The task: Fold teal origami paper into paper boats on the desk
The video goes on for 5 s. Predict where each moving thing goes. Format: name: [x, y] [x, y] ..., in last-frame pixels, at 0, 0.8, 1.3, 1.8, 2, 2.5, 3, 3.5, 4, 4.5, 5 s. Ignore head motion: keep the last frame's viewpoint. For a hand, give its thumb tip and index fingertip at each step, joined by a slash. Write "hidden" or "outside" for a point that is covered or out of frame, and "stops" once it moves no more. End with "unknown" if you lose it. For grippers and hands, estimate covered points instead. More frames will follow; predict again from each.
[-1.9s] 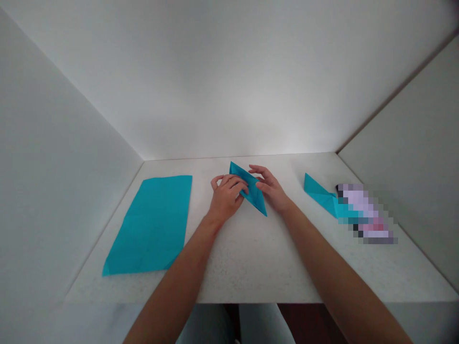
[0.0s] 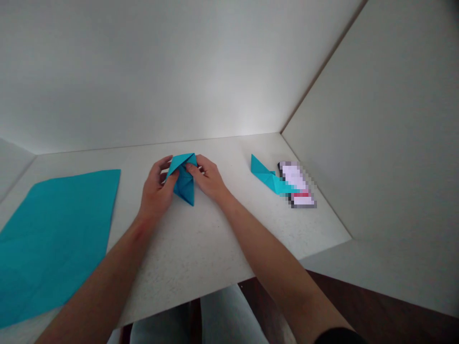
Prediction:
teal origami paper: [184, 177] [187, 172] [181, 169] [183, 165] [184, 170] [189, 176] [194, 185] [191, 189] [190, 187] [185, 183] [194, 172]
left hand: [178, 169]/[174, 159] [175, 172]/[171, 167] [182, 177]/[168, 160] [170, 168]/[161, 158] [159, 163]/[161, 160] [177, 174]/[173, 157] [177, 169]/[180, 168] [174, 175]/[178, 169] [173, 167]/[173, 170] [143, 159]/[147, 165] [190, 182]/[159, 151]
right hand: [184, 164]/[187, 171] [201, 157]/[204, 164] [191, 157]/[202, 157] [185, 166]/[186, 160] [189, 161]/[191, 160] [186, 169]/[188, 167] [188, 168]/[191, 166] [183, 172]/[189, 173] [188, 168]/[192, 170] [191, 159]/[196, 160] [202, 149]/[207, 151]

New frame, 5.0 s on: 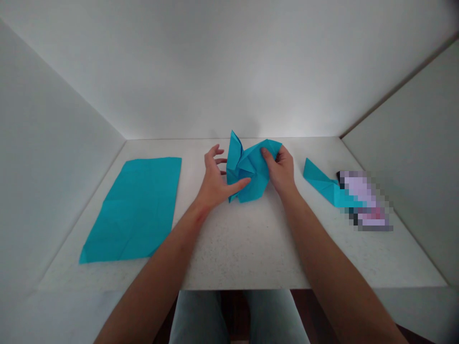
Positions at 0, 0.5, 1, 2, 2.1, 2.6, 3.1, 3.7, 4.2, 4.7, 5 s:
teal origami paper: [250, 169] [237, 158] [246, 173] [243, 165] [243, 171] [241, 174] [241, 162] [251, 179] [249, 180] stops
left hand: [246, 179]/[221, 145] [218, 154]/[223, 155] [234, 159]/[239, 158] [226, 161]/[228, 160] [230, 168]/[231, 164] [224, 163]/[236, 158] [211, 150]/[214, 146] [221, 168]/[216, 155] [244, 187]/[233, 164] [217, 164]/[209, 174] [222, 184]/[219, 176]
right hand: [261, 148]/[262, 150] [257, 151]/[258, 153] [247, 169]/[240, 163] [270, 153]/[272, 147] [267, 154]/[268, 145] [262, 162]/[245, 157] [269, 150]/[275, 132] [289, 151]/[292, 142] [245, 171]/[245, 159] [254, 166]/[258, 153] [255, 165]/[259, 152]

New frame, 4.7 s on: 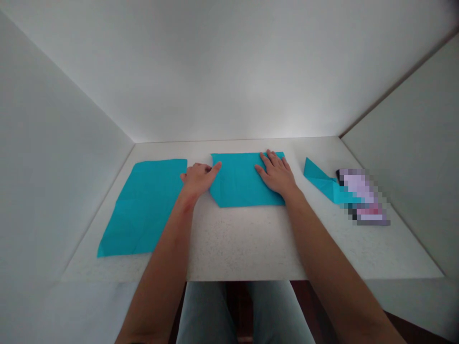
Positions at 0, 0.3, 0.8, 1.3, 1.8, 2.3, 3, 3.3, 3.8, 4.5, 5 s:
teal origami paper: [248, 179] [249, 177] [251, 177] [250, 177] [254, 183] [255, 196] [153, 191] [154, 197] stops
teal origami paper: [329, 186] [329, 186] [329, 186] [329, 186] [329, 186] [329, 186] [329, 186] [329, 186] [324, 185] [245, 171] [253, 169]
left hand: [221, 165]/[213, 174] [226, 184]/[222, 177] [243, 177]/[242, 164] [241, 179]/[225, 161] [236, 173]/[221, 158] [237, 181]/[220, 172] [125, 202]/[103, 188] [268, 188]/[269, 173] [313, 187]/[313, 182] [245, 177]/[246, 171] [252, 180]/[246, 179]
right hand: [256, 166]/[260, 153] [256, 165]/[261, 153] [256, 163]/[256, 151] [260, 165]/[264, 153] [264, 188]/[266, 171] [266, 242]/[265, 211] [268, 238]/[273, 205] [268, 239]/[272, 207] [265, 243]/[272, 210] [250, 193]/[272, 160] [259, 165]/[262, 146]

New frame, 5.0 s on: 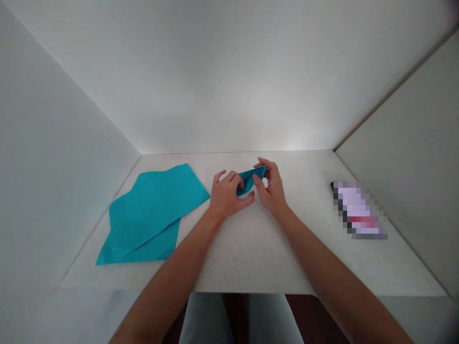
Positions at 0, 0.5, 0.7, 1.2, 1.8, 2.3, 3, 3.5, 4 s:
teal origami paper: [249, 180] [249, 195] [251, 195] [250, 191] [246, 187] [247, 177] [254, 171] [257, 172] [248, 181]
left hand: [248, 190]/[243, 189] [249, 183]/[240, 172] [246, 181]/[243, 174] [243, 183]/[244, 172] [254, 192]/[240, 166] [241, 183]/[239, 163] [235, 175]/[242, 174] [241, 182]/[242, 171] [233, 173]/[235, 171]
right hand: [254, 176]/[257, 159] [256, 173]/[256, 163] [255, 175]/[260, 171] [252, 175]/[252, 179] [251, 174]/[251, 180] [260, 172]/[263, 183] [282, 161]/[286, 176] [287, 156]/[290, 173] [258, 172]/[266, 161]

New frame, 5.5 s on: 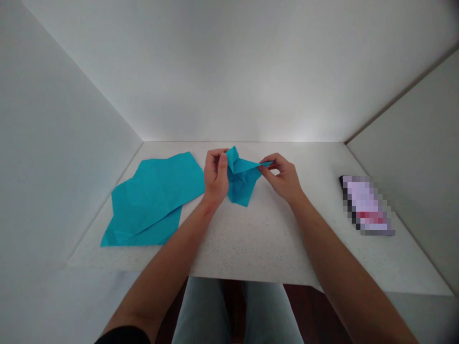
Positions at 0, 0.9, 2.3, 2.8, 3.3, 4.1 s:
teal origami paper: [243, 177] [258, 179] [254, 161] [259, 176] [261, 174] [262, 171]
left hand: [223, 152]/[226, 157] [247, 161]/[244, 160] [218, 154]/[213, 151] [259, 195]/[254, 171] [261, 206]/[261, 182] [240, 194]/[243, 196]
right hand: [259, 166]/[262, 165] [279, 150]/[280, 152] [295, 153]/[302, 141] [287, 161]/[281, 154] [266, 170]/[265, 158] [266, 168]/[266, 157]

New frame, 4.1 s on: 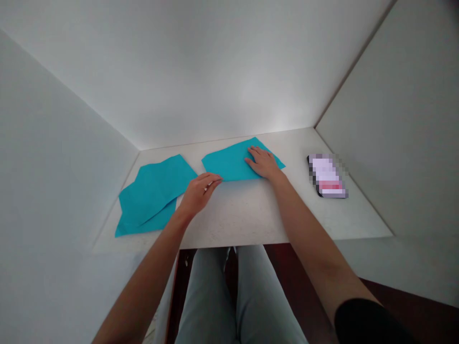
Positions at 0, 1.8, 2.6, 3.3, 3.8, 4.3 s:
teal origami paper: [240, 161] [143, 173] [151, 185] [155, 187] [149, 193] hidden
left hand: [220, 180]/[224, 182] [127, 206]/[121, 204] [172, 182]/[167, 172] [150, 196]/[142, 184] [141, 229]/[143, 207] unknown
right hand: [246, 158]/[247, 149] [244, 161]/[241, 147] [242, 163]/[239, 151] [241, 164]/[238, 153] [239, 163]/[237, 153] [241, 156]/[240, 148]

